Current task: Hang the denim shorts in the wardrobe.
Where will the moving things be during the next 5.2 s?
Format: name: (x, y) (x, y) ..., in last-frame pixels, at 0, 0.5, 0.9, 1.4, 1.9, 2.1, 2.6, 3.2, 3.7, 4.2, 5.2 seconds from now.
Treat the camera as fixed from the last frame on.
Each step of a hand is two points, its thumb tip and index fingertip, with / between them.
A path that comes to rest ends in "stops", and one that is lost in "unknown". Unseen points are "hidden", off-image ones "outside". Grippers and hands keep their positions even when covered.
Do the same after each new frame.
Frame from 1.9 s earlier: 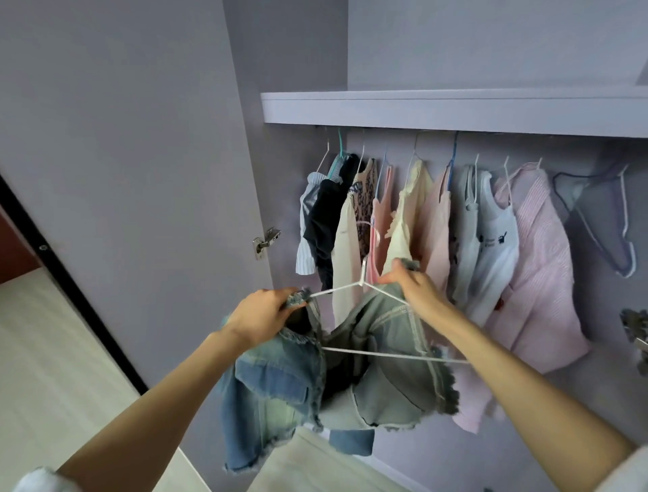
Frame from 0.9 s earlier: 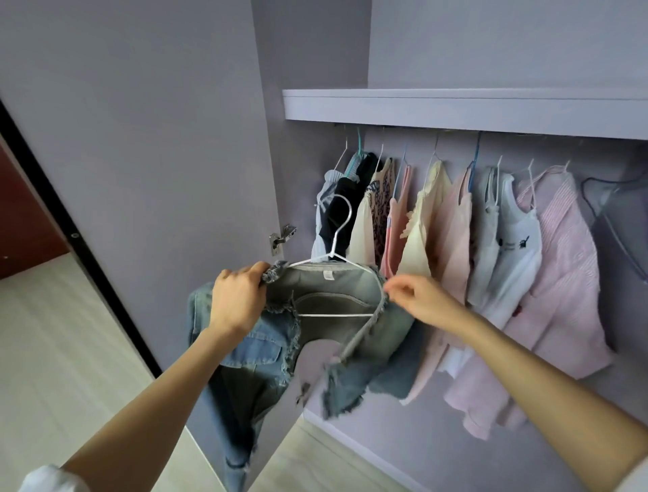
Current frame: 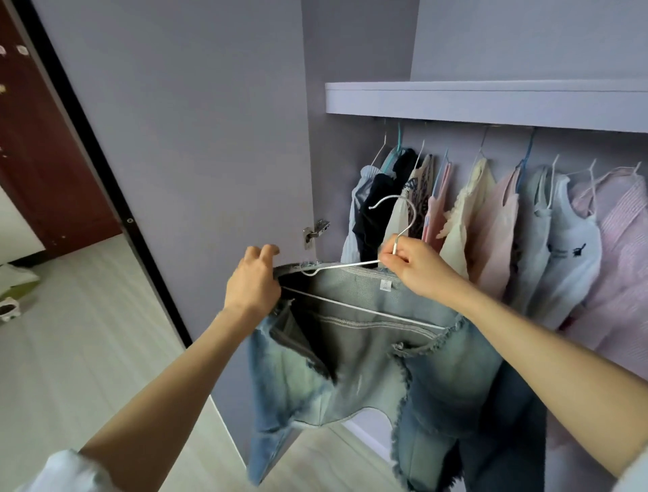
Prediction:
frayed denim jacket: (385, 365) (397, 340) (397, 345) (392, 358) (385, 347) (382, 348) (431, 375) outside outside outside (623, 334)
white wire hanger: (380, 279) (382, 284) (402, 275) (427, 278) (382, 267) (379, 264) (434, 289) outside outside outside outside
pink knit cardigan: (613, 289) (613, 289) (613, 289) (613, 289) (613, 289) (613, 289) (613, 289) (613, 289) (613, 289) outside (534, 261)
white top with black print: (567, 259) (567, 259) (567, 259) (567, 259) (567, 259) (567, 259) (567, 259) (567, 259) (567, 259) (567, 259) (490, 280)
grey sleeveless top: (530, 249) (530, 249) (530, 249) (530, 249) (530, 249) (530, 249) (530, 249) (530, 249) (530, 249) (530, 249) (502, 229)
left hand: (262, 277)/(273, 246) (274, 270)/(287, 252) (303, 302)/(297, 258) (320, 284)/(305, 253) (353, 262)/(351, 269) (353, 257)/(351, 266) (410, 278)/(412, 285) (558, 324)/(567, 311) (634, 285)/outside outside (529, 234)/(539, 236)
right hand: (382, 255)/(384, 263) (395, 264)/(395, 271) (401, 254)/(405, 262) (427, 258)/(431, 269) (468, 279)/(454, 263) (483, 283)/(476, 257) (523, 346)/(550, 368) outside outside outside outside

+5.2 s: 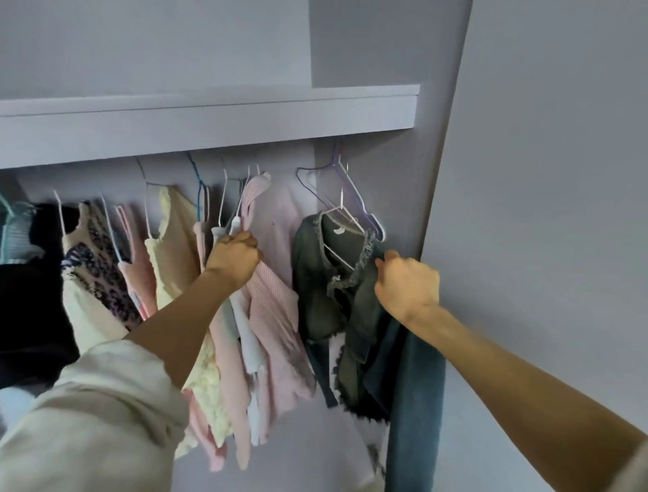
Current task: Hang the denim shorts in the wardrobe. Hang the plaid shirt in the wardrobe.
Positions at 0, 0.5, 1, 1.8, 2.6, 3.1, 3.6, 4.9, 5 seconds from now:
frayed denim jacket: (364, 320) (317, 282) (339, 274) (306, 260) (317, 288) (393, 450) stops
white wire hanger: (342, 223) (301, 218) (317, 197) (279, 185) (284, 192) stops
pink knit cardigan: (275, 304) (273, 315) (292, 296) (268, 290) (273, 319) (308, 411) stops
white top with black print: (246, 325) (238, 302) (255, 307) (236, 295) (255, 294) stops
grey sleeveless top: (225, 304) (211, 264) (218, 264) (216, 246) (243, 284) (243, 284) hidden hidden hidden
left hand: (249, 257)/(258, 253) (255, 263)/(260, 265) (254, 241)/(256, 229) (250, 250)/(246, 227) (266, 344)/(255, 311) outside unknown
right hand: (382, 256)/(388, 259) (331, 220)/(338, 224) (350, 211)/(357, 214) (308, 214)/(310, 212) (329, 311)/(328, 295) outside unknown

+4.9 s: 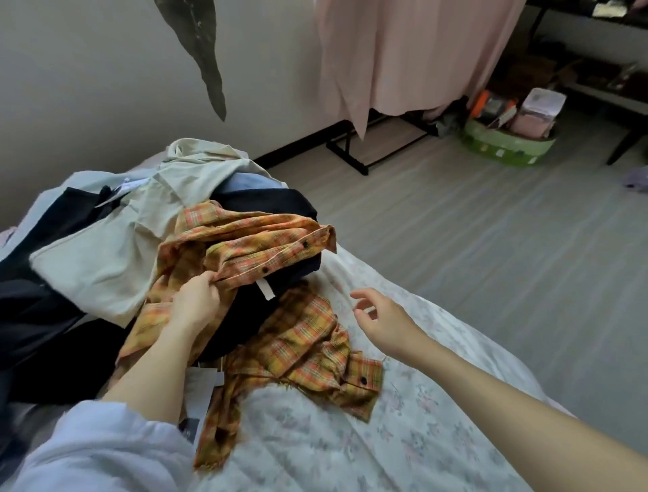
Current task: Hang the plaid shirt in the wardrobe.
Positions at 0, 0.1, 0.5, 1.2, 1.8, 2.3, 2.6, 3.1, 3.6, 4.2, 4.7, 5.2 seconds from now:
left hand: (208, 283)/(213, 270) (236, 286)/(242, 274) (406, 307)/(402, 302) unknown
right hand: (354, 303)/(347, 288) (352, 309)/(347, 273) (382, 314)/(369, 318) unknown

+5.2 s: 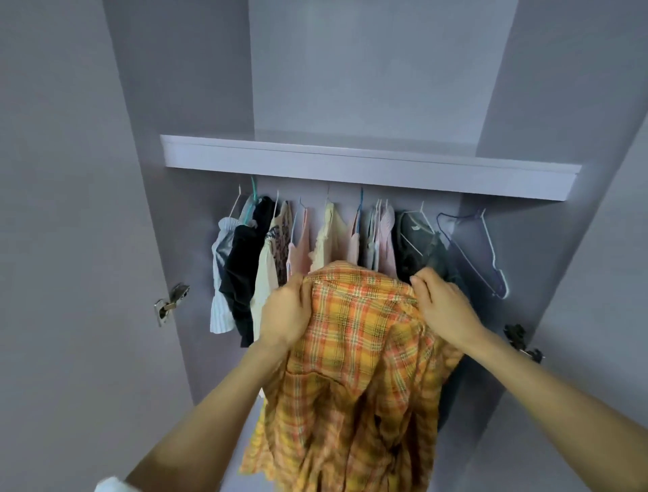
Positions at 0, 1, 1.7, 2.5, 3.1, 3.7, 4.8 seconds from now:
orange plaid shirt: (354, 375) (386, 303) (372, 366) (307, 470) (264, 473) (260, 483) (258, 445)
purple hanger: (471, 243) (478, 227) (488, 261) (428, 374) (407, 388) (387, 380) (291, 284)
left hand: (306, 275)/(305, 292) (384, 246)/(382, 253) (369, 269)/(367, 292) (307, 327)/(304, 346) (263, 356)/(280, 338) (280, 342)/(271, 335) (200, 303)/(189, 330)
right hand: (411, 278)/(412, 289) (486, 266)/(482, 262) (474, 306)/(470, 303) (451, 319)/(438, 349) (375, 303)/(372, 340) (350, 294)/(351, 336) (315, 319)/(307, 301)

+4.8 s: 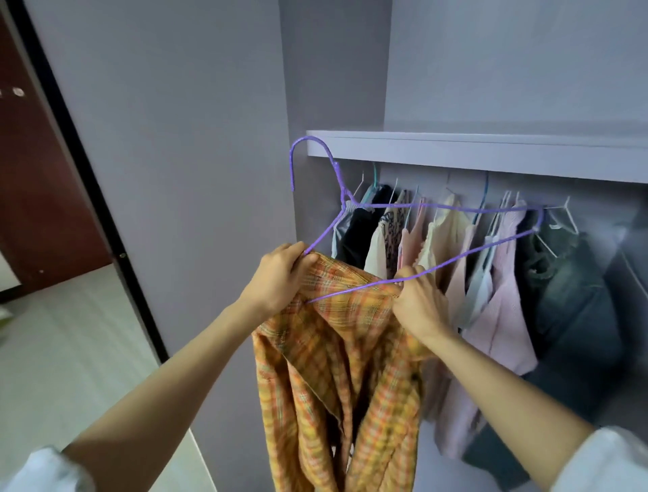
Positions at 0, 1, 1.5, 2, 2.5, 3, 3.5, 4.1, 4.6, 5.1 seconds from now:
frayed denim jacket: (562, 335) (562, 335) (562, 335) (562, 335) (562, 335) (562, 335) (562, 335) (562, 335) (562, 335) (577, 281)
orange plaid shirt: (339, 370) (322, 364) (327, 355) (351, 398) (369, 393) (394, 376) (432, 386) (421, 385) (536, 489) (634, 482)
purple hanger: (370, 233) (316, 256) (354, 269) (362, 289) (388, 299) (415, 290) (476, 311) (462, 299) (619, 371) outside
left hand: (312, 251)/(302, 269) (272, 259)/(268, 253) (303, 268)/(303, 253) (343, 277)/(339, 258) (351, 281)/(347, 280) (382, 277)/(382, 279) (428, 296)/(424, 299) (418, 279)/(415, 279) (516, 339)/(511, 309) (583, 328)/(592, 302)
right hand: (404, 291)/(400, 274) (372, 338)/(385, 345) (365, 258)/(365, 247) (368, 272)/(370, 276) (438, 307)/(424, 285) (498, 317)/(495, 300) (556, 313)/(553, 307) (522, 344)/(520, 339) outside outside

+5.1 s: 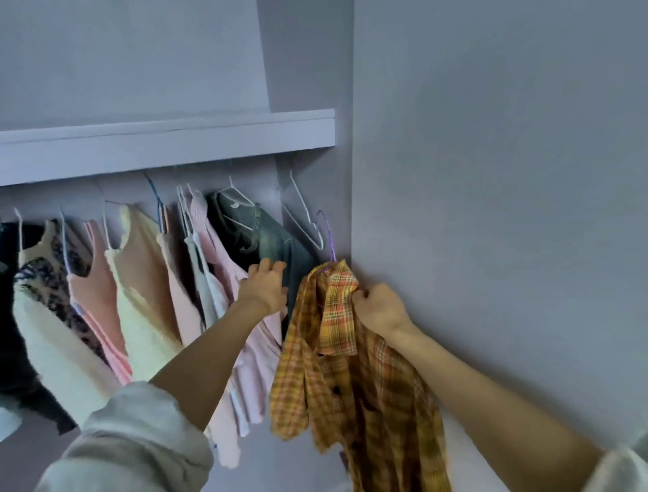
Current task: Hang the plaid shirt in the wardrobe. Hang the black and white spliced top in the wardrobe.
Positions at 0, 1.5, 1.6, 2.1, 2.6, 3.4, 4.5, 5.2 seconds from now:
frayed denim jacket: (265, 249) (180, 276) (181, 279) (170, 259) (186, 306) (157, 320) hidden hidden
white wire hanger: (234, 200) (161, 197) (162, 198) (160, 197) (164, 208) (161, 201) hidden hidden
orange plaid shirt: (354, 375) (309, 355) (295, 354) (260, 305) (248, 282) (227, 312) hidden hidden
purple hanger: (332, 259) (288, 233) (268, 230) (230, 201) (205, 188) (197, 192) hidden hidden
pink knit cardigan: (231, 279) (181, 348) (179, 355) (184, 337) (182, 344) (161, 303) hidden hidden
white top with black print: (215, 294) (139, 255) (139, 259) (143, 261) (150, 266) (148, 287) hidden hidden
grey sleeveless top: (202, 289) (133, 264) (132, 268) (137, 266) (143, 269) (138, 285) hidden hidden
left hand: (285, 284)/(281, 260) (175, 268)/(183, 264) (181, 266)/(190, 262) (200, 278)/(189, 286) (209, 288)/(198, 298) (193, 355)/(199, 351) unknown
right hand: (357, 290)/(357, 305) (339, 257)/(336, 265) (312, 256)/(310, 263) (269, 239)/(263, 236) (237, 210)/(233, 204) (236, 311)/(232, 290) unknown

